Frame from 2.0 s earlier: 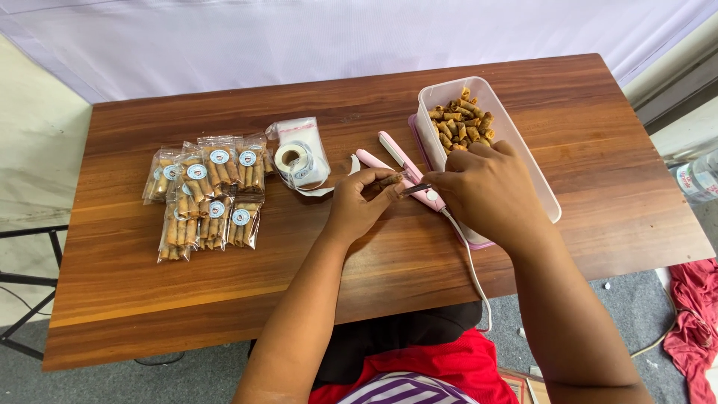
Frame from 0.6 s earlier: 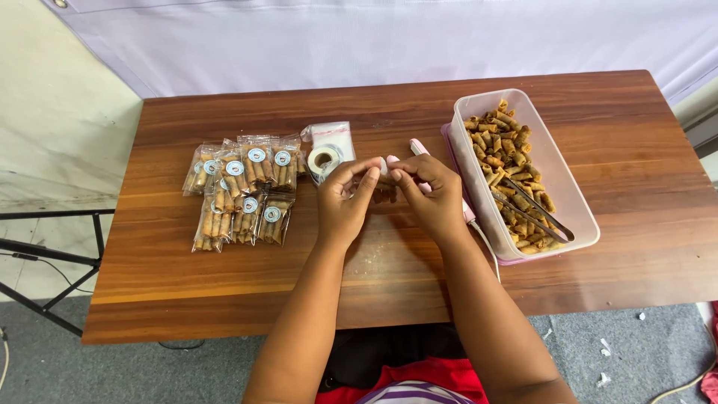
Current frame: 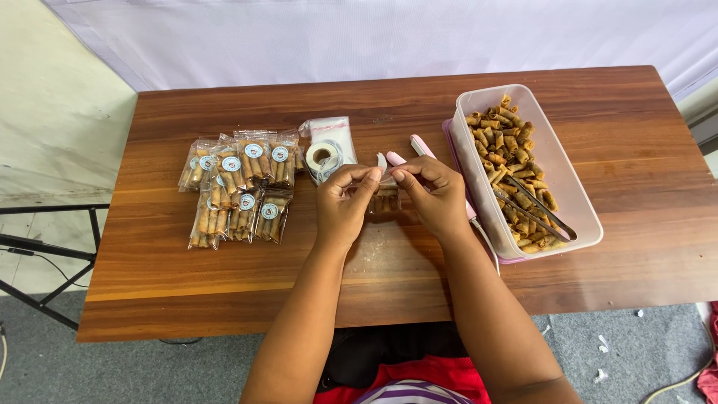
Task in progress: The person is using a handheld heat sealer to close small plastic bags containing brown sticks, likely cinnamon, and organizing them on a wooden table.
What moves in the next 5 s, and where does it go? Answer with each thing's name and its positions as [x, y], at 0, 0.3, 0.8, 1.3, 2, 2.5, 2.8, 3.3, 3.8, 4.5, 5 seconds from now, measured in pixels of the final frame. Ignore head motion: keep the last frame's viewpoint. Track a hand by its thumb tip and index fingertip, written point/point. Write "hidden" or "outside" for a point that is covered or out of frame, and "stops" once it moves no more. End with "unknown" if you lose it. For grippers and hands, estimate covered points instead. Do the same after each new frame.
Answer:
small clear bag of snack rolls: [384, 195] [384, 197] [387, 198] [385, 200] [368, 189] [355, 182] [356, 182] [374, 191] [383, 177] [377, 180] [387, 180]
pink handheld heat sealer: [430, 166] [430, 166] [430, 166] [430, 166] [430, 166] [426, 177] [419, 143] [402, 139] [421, 135] [427, 181] [440, 199]
metal tongs: [536, 209] [536, 209] [536, 209] [536, 209] [536, 209] [536, 209] [536, 209] [536, 209] [536, 209] [536, 209] [526, 189]
left hand: [379, 171]/[381, 170] [379, 172]/[383, 175] [383, 175]/[381, 163] [379, 175]/[378, 174] [358, 168]/[356, 171] [340, 164]/[338, 165] [342, 162]/[342, 166] [366, 167]/[366, 169] [391, 179]/[384, 164] [385, 181]/[382, 165] [393, 184]/[391, 171]
right hand: [394, 169]/[390, 169] [387, 173]/[383, 174] [391, 170]/[387, 173] [392, 172]/[388, 173] [461, 170]/[454, 158] [428, 194]/[449, 163] [418, 166]/[437, 133] [384, 171]/[388, 159] [396, 163]/[402, 156] [422, 205]/[453, 180] [513, 191]/[527, 183]

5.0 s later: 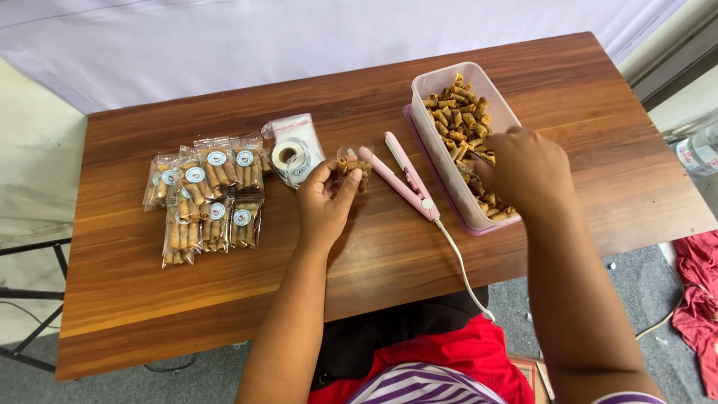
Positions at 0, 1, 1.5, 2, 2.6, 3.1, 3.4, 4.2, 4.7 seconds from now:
small clear bag of snack rolls: [352, 169] [371, 177] [371, 177] [377, 185] [376, 185] [376, 183] [375, 182] [364, 171] [339, 167]
metal tongs: [485, 159] [496, 144] [501, 137] [438, 158] [430, 165] [425, 163] [423, 161] [478, 154] [492, 173]
small brown snack roll: hidden hidden [465, 135] [402, 166] [397, 175] [392, 174] [385, 176] hidden hidden
left hand: [358, 172]/[355, 160] [379, 177]/[375, 167] [381, 178]/[377, 168] [388, 189]/[384, 178] [389, 187]/[385, 175] [388, 187]/[383, 173] [383, 187]/[379, 173] [369, 177]/[362, 161] [350, 167]/[343, 154]
right hand: [474, 164]/[486, 154] [496, 158]/[494, 144] [502, 146]/[498, 134] [441, 167]/[433, 153] [433, 172]/[429, 164] [430, 172]/[426, 164] [430, 169]/[432, 160] [467, 161]/[478, 143] [347, 156]/[345, 143]

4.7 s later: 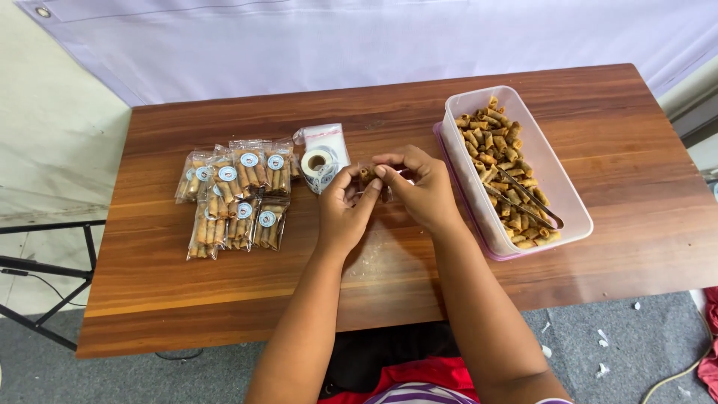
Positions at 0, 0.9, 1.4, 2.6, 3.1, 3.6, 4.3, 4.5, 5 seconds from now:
small clear bag of snack rolls: [369, 180] [372, 190] [377, 191] [357, 189] [340, 184] stops
pink handheld heat sealer: [434, 199] [434, 199] [434, 199] [417, 184] [381, 142] [381, 171] stops
left hand: [380, 180]/[375, 167] [363, 170]/[364, 161] [366, 172]/[365, 168] [342, 170]/[346, 171] [327, 165]/[330, 166] [331, 160]/[333, 163] [337, 165]/[336, 166] [338, 166]/[337, 165] [349, 171]/[339, 148]
right hand: [379, 169]/[378, 157] [381, 171]/[380, 166] [387, 166]/[385, 168] [418, 205]/[438, 186] [375, 158]/[389, 133] [385, 183]/[390, 155] [389, 177]/[393, 158] stops

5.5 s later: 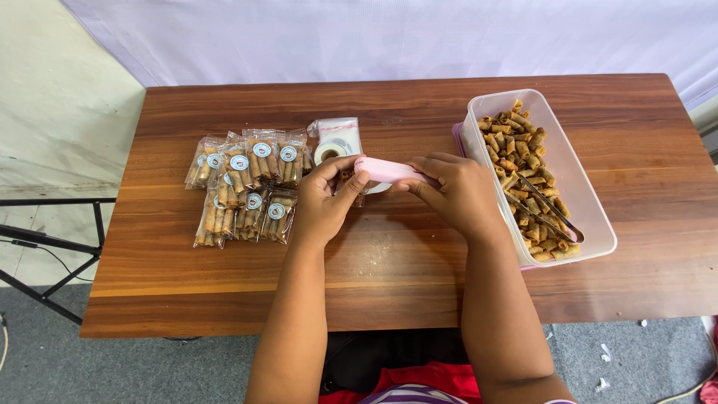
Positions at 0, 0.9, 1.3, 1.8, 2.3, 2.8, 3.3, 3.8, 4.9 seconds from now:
small clear bag of snack rolls: [351, 183] [349, 181] [348, 180] [357, 170] [356, 169] [359, 167] [371, 168] [382, 172] [483, 184]
pink handheld heat sealer: [398, 172] [394, 171] [393, 170] [402, 159] [402, 159] [403, 148] [401, 149] [430, 176] [456, 210]
metal tongs: [544, 210] [544, 210] [544, 210] [544, 210] [544, 210] [544, 210] [544, 210] [544, 210] [572, 175]
left hand: [367, 172]/[362, 155] [364, 172]/[358, 159] [364, 171]/[359, 157] [361, 171]/[356, 152] [362, 168]/[359, 157] [361, 169]/[360, 158] [374, 174]/[368, 163] [392, 184]/[386, 164] [494, 198]/[489, 182]
right hand: [402, 181]/[406, 165] [398, 181]/[403, 166] [398, 179]/[403, 166] [405, 164]/[408, 155] [407, 163]/[408, 155] [414, 157]/[407, 149] [414, 157]/[406, 142] [422, 190]/[450, 183] [565, 190]/[565, 166]

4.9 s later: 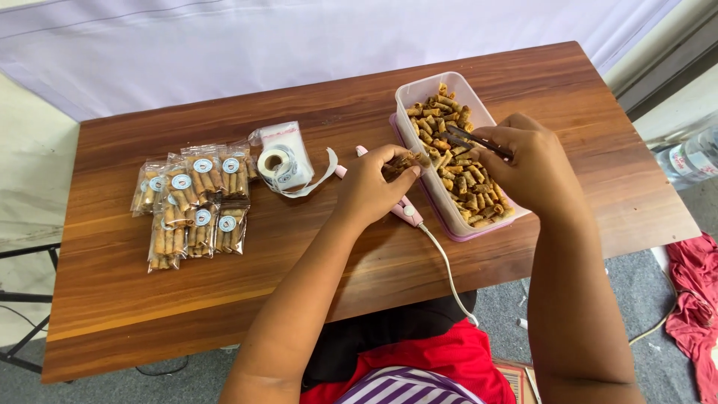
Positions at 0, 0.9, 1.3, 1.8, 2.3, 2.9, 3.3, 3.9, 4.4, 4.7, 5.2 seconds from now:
small clear bag of snack rolls: [405, 163] [419, 161] [401, 161] [389, 174] [388, 174] [393, 176] stops
metal tongs: [478, 141] [472, 154] [501, 154] [475, 167] [505, 168] [502, 166] [466, 168] [459, 173] [447, 174] [446, 173] [439, 172]
small brown snack roll: hidden hidden hidden hidden hidden [469, 162] [427, 165] [420, 174] [412, 179] [409, 177] [401, 178]
left hand: [416, 173]/[411, 161] [428, 167]/[429, 152] [418, 166]/[417, 157] [401, 178]/[399, 168] [398, 179]/[396, 168] [401, 183]/[398, 169] [403, 187]/[397, 167] [403, 190]/[401, 169] [407, 195]/[404, 174] [404, 193]/[403, 172] [404, 189]/[402, 169]
right hand: [478, 156]/[475, 135] [480, 165]/[472, 147] [509, 157]/[505, 146] [476, 172]/[472, 168] [511, 170]/[507, 176] [508, 168]/[502, 169] [474, 171]/[459, 161] [469, 175]/[453, 167] [455, 179]/[448, 174] [450, 179]/[442, 173] [446, 175]/[442, 169]

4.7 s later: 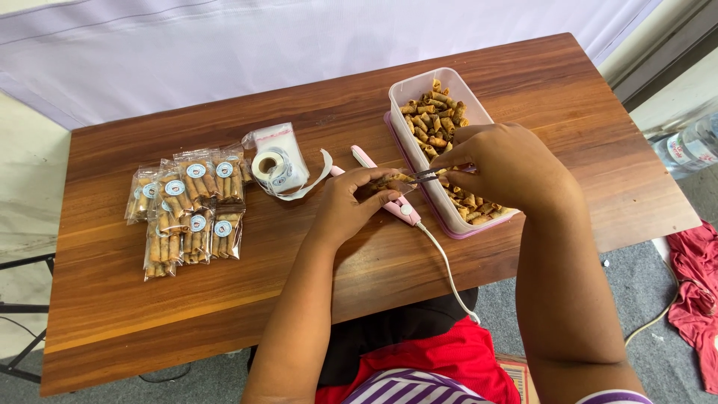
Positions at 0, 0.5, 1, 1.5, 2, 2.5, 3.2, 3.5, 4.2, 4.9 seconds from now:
small clear bag of snack rolls: [386, 183] [385, 181] [382, 182] [372, 186] [371, 185] [368, 177] [372, 174] [383, 164] [419, 141] [414, 145]
metal tongs: [441, 172] [434, 171] [427, 168] [413, 172] [408, 170] [409, 159] [426, 156] [435, 151] [478, 136] [465, 136]
left hand: [400, 193]/[398, 172] [400, 189]/[396, 169] [398, 189]/[394, 171] [392, 187]/[388, 176] [392, 187]/[386, 176] [388, 177]/[380, 169] [391, 176]/[382, 162] [403, 167]/[393, 154] [438, 146]/[429, 130] [436, 153]/[429, 132]
right hand: [445, 178]/[437, 172] [442, 174]/[437, 168] [441, 169]/[434, 164] [424, 173]/[426, 173] [424, 172]/[420, 169] [425, 164]/[424, 161] [437, 167]/[429, 144] [447, 161]/[440, 147] [490, 146]/[481, 129] [479, 139]/[471, 130]

